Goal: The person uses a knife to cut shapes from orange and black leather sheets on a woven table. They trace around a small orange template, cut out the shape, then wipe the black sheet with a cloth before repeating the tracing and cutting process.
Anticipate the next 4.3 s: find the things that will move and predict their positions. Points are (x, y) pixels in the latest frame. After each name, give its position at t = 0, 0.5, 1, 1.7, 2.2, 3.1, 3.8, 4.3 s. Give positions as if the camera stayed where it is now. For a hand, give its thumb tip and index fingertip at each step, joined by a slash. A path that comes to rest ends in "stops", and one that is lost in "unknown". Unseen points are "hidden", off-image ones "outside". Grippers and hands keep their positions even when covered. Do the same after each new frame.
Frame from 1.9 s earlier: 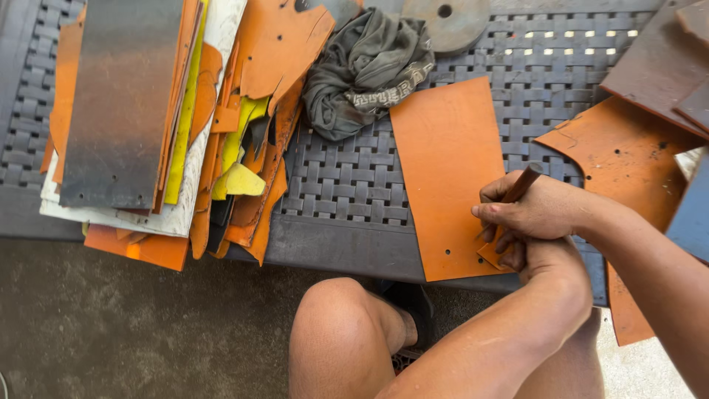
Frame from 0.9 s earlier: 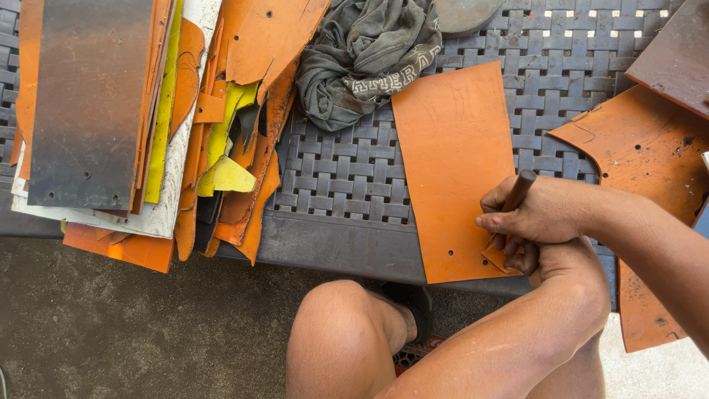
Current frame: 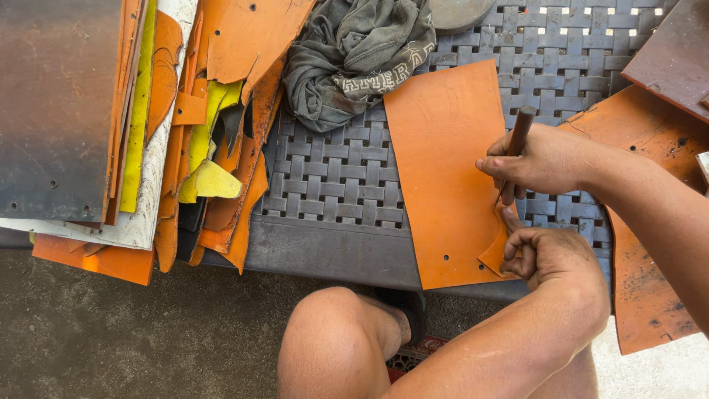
wooden-handled awl: (513, 152) (530, 142) (631, 224) (620, 262) (622, 266) (611, 248) (613, 261) (632, 254)
small curved orange template: (497, 241) (495, 241) (447, 244) (372, 250) stops
rectangular orange sheet with two holes: (452, 174) (452, 174) (452, 174) (452, 174) (460, 239) (14, 90) (49, 110) outside
left hand: (510, 258)/(508, 255) (504, 267)/(506, 246) (518, 324)/(510, 311) (469, 309)/(483, 340) (435, 327)/(447, 326) outside (119, 165)/(73, 133) (169, 180)/(96, 137)
right hand: (473, 162)/(505, 189) (489, 153)/(502, 174) (616, 230)/(608, 219) (599, 237)/(599, 238) (602, 242)/(601, 237) (593, 231)/(589, 233) (589, 241)/(592, 237) (618, 224)/(615, 208)

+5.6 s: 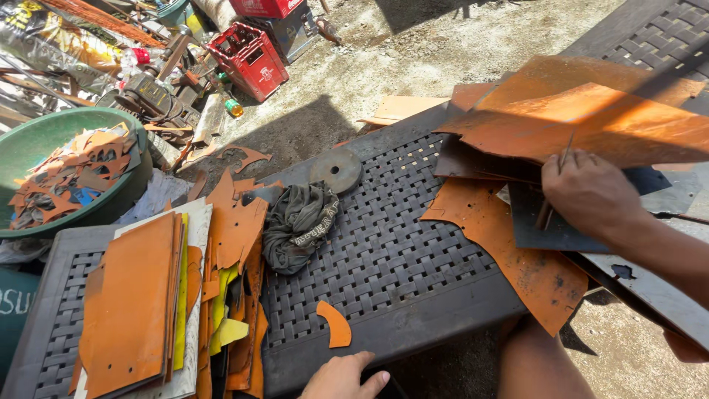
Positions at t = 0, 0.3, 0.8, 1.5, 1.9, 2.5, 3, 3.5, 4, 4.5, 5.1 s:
wooden-handled awl: (555, 184) (615, 51) (501, 140) (531, 176) (516, 282) (469, 299) (485, 302) (511, 336) (507, 337) (521, 311) (468, 218)
small curved orange template: (336, 324) (336, 324) (336, 324) (337, 307) (334, 306) (286, 323) (311, 308) (328, 280) (323, 277) (321, 280) (328, 282)
large black sheet with orange reverse: (587, 125) (525, 106) (479, 222) (451, 229) (426, 230) (386, 293) (381, 296) (406, 289) stops
large irregular orange sheet with scalloped edge: (507, 244) (507, 244) (507, 244) (507, 244) (507, 244) (507, 244) (507, 244) (507, 244) (507, 244) (507, 244) (495, 215)
left hand: (384, 376)/(369, 360) (380, 383)/(366, 373) (354, 384)/(346, 379) (348, 322)/(322, 317) (350, 330)/(322, 322) (293, 335)/(293, 338) (314, 319)/(314, 323) (329, 290)/(326, 291) (326, 283)/(322, 288) (323, 283)/(316, 284) (328, 286)/(324, 293)
right hand: (564, 177)/(564, 158) (557, 44)/(560, 30) (500, 146)/(496, 137) (510, 165)/(505, 171) (494, 259)/(503, 254) (448, 304)/(451, 279) (457, 313)/(477, 275) (477, 360)/(503, 290) (476, 358)/(497, 294) (487, 317)/(502, 281) (469, 210)/(467, 185)

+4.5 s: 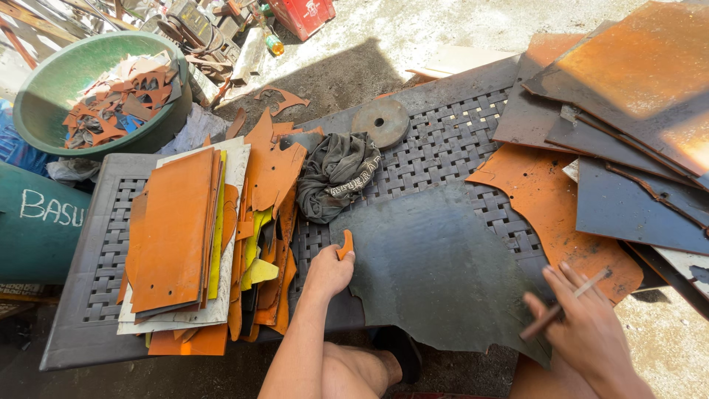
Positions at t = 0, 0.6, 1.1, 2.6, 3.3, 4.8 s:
wooden-handled awl: (563, 306) (515, 199) (538, 219) (555, 329) (559, 326) (549, 319)
small curved orange template: (346, 245) (351, 247) (355, 247) (545, 198) stops
crumpled gray-green cloth: (337, 175) (337, 175) (337, 175) (344, 159) (389, 212) (436, 242)
large irregular orange sheet with scalloped edge: (548, 213) (549, 199) (541, 176) (539, 189) stops
left hand: (350, 250)/(342, 250) (355, 254)/(349, 259) (356, 258)/(350, 262) (346, 174)/(332, 151) (374, 254)/(374, 221) (461, 284)/(467, 247)
right hand: (523, 307)/(545, 272) (517, 191)/(520, 163) (548, 215)/(538, 187) (518, 359)/(540, 288) (547, 313)/(538, 290) (506, 340)/(538, 278)

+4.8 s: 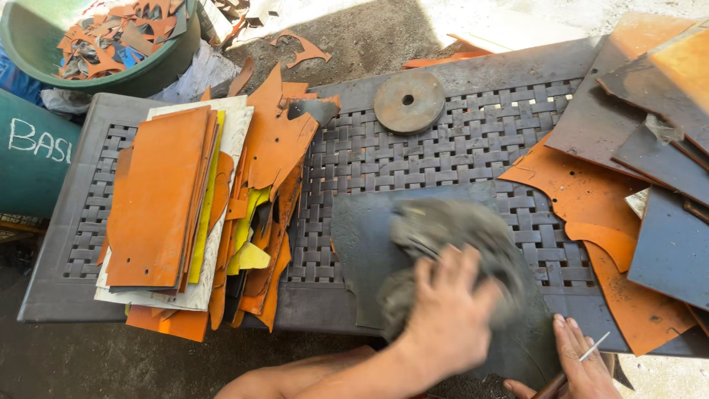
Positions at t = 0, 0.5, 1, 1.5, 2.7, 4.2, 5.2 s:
wooden-handled awl: (568, 372) (561, 375) (558, 377) (558, 378) (558, 388) (558, 397) (562, 388)
crumpled gray-green cloth: (454, 266) (443, 159) (456, 273) (407, 159) (393, 291) (482, 341) outside
left hand: (477, 329)/(493, 287) (460, 184)/(475, 155) (484, 327)/(506, 289) (418, 167)/(408, 132) (405, 346)/(420, 322) (461, 383)/(502, 366) (424, 398)/(449, 377)
right hand: (512, 382)/(565, 323) (510, 382)/(556, 328) (509, 382)/(550, 330) (508, 385)/(555, 322) (510, 394)/(564, 337) outside/(562, 337) outside/(542, 323)

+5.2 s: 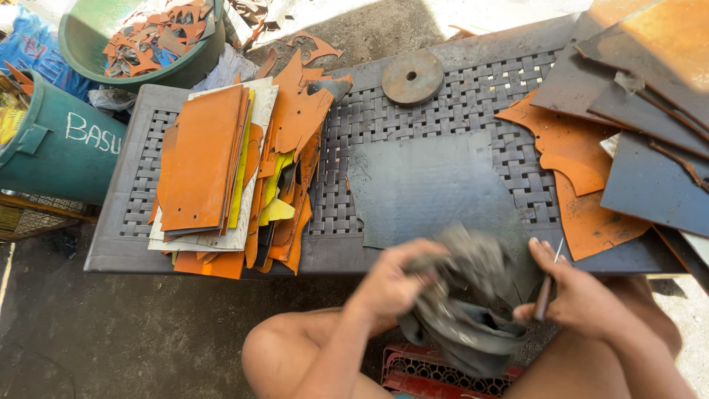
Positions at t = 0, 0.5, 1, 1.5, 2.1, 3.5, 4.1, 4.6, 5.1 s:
wooden-handled awl: (548, 282) (542, 231) (491, 173) (493, 169) (506, 181) (534, 184) stops
crumpled gray-green cloth: (463, 299) (345, 143) (489, 231) (398, 185) (499, 345) (496, 255) (495, 251) (452, 123) (449, 226)
left hand: (431, 279)/(450, 256) (324, 120)/(316, 106) (491, 270)/(485, 239) (396, 213)/(400, 177) (460, 376)/(479, 344) (428, 200)/(413, 173) (434, 205)/(417, 177) (431, 202)/(414, 174) (410, 209)/(408, 183)
right hand: (514, 309)/(532, 237) (530, 217)/(529, 199) (478, 181)/(472, 166) (476, 181)/(473, 168) (497, 192)/(483, 175) (480, 275)/(488, 237) (483, 278)/(491, 236) (437, 120)/(451, 91) (456, 260)/(443, 203)

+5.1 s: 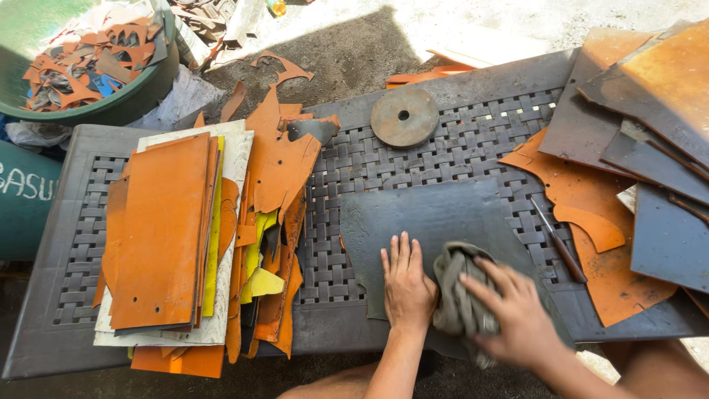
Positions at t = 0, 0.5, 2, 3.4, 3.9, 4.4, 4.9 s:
wooden-handled awl: (561, 244) (561, 244) (561, 244) (589, 222) (600, 229) (443, 237) (417, 269)
small curved orange template: (593, 225) (593, 225) (593, 225) hidden (580, 254) (423, 260) (393, 249)
crumpled gray-green cloth: (465, 297) (471, 164) (325, 281) (325, 314) (315, 306) stops
left hand: (414, 268)/(410, 237) (364, 258)/(354, 236) (346, 316)/(347, 281) (333, 317)/(356, 274) (390, 277)/(358, 247) (382, 276)/(373, 250) (389, 271)/(380, 239)
right hand: (475, 335)/(459, 274) (483, 181)/(497, 146) (521, 296)/(531, 264) (604, 240)/(607, 231) (576, 250)/(588, 244) (425, 251)/(432, 246) (395, 282)/(397, 254)

